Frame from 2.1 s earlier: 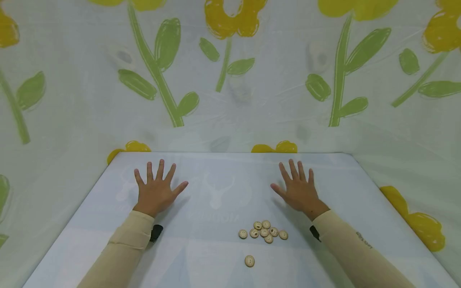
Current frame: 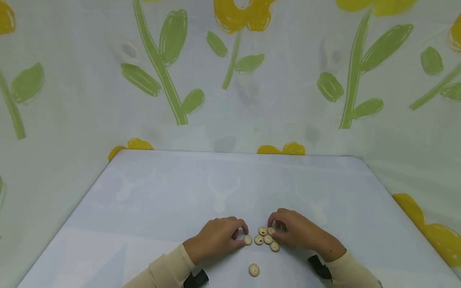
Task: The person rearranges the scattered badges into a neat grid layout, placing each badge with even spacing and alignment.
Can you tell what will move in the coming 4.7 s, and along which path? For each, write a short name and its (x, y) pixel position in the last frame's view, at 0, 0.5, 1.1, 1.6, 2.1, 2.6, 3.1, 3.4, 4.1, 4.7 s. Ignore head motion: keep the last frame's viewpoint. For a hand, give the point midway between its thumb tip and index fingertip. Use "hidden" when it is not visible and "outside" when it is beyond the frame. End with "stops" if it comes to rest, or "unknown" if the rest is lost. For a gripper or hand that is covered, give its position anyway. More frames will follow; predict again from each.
round wooden badge: (271, 230) (272, 230) (272, 230) (274, 218) (268, 210) stops
right hand: (268, 234) (269, 233) (270, 233) (271, 220) (265, 212) (264, 210) (264, 210) (265, 210) (266, 215) (264, 224)

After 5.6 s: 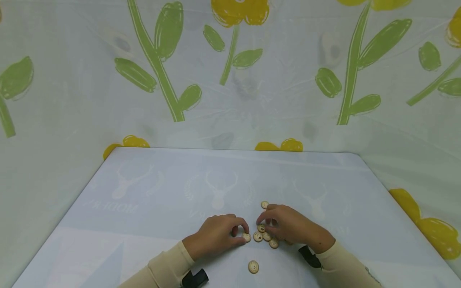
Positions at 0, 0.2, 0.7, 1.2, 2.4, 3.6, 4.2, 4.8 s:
round wooden badge with dark mark: (261, 228) (261, 228) (261, 228) (261, 228) (262, 229) (270, 210) (274, 206) (276, 207)
right hand: (260, 230) (260, 230) (260, 230) (259, 232) (260, 231) (269, 214) (273, 210) (275, 210)

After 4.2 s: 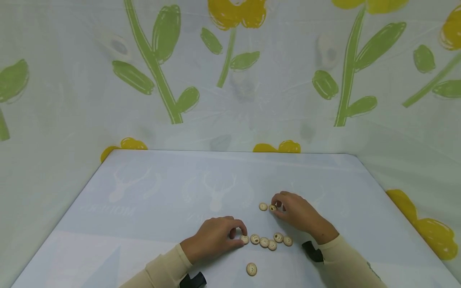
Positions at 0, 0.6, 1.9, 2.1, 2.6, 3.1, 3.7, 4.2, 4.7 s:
right hand: (271, 212) (273, 212) (273, 211) (273, 211) (269, 214) (263, 222) (260, 233) (260, 241) (261, 245)

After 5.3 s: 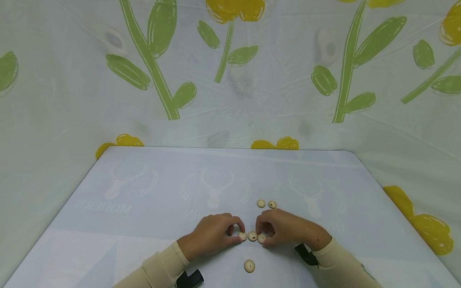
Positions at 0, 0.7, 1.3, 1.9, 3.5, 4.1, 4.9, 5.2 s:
round wooden badge: (261, 238) (261, 238) (262, 232) (266, 220) (279, 206) (283, 206) stops
right hand: (259, 242) (258, 242) (260, 235) (263, 224) (277, 209) (282, 207) stops

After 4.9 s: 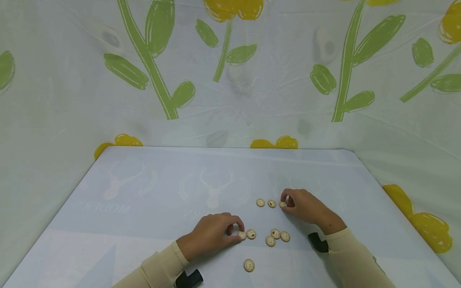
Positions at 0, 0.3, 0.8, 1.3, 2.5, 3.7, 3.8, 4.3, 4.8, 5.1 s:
right hand: (281, 207) (281, 207) (277, 205) (271, 207) (258, 226) (249, 239) stops

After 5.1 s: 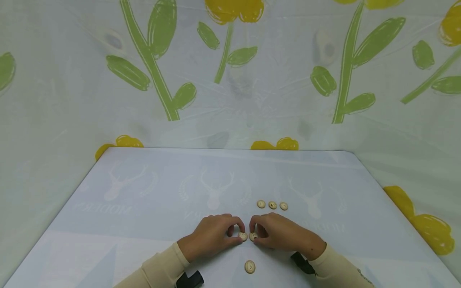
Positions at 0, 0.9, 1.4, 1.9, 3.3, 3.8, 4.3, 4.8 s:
round wooden badge with dark mark: (254, 236) (253, 234) (255, 230) (256, 225) (261, 217) stops
right hand: (250, 239) (250, 237) (251, 233) (254, 227) (259, 220) (259, 219) stops

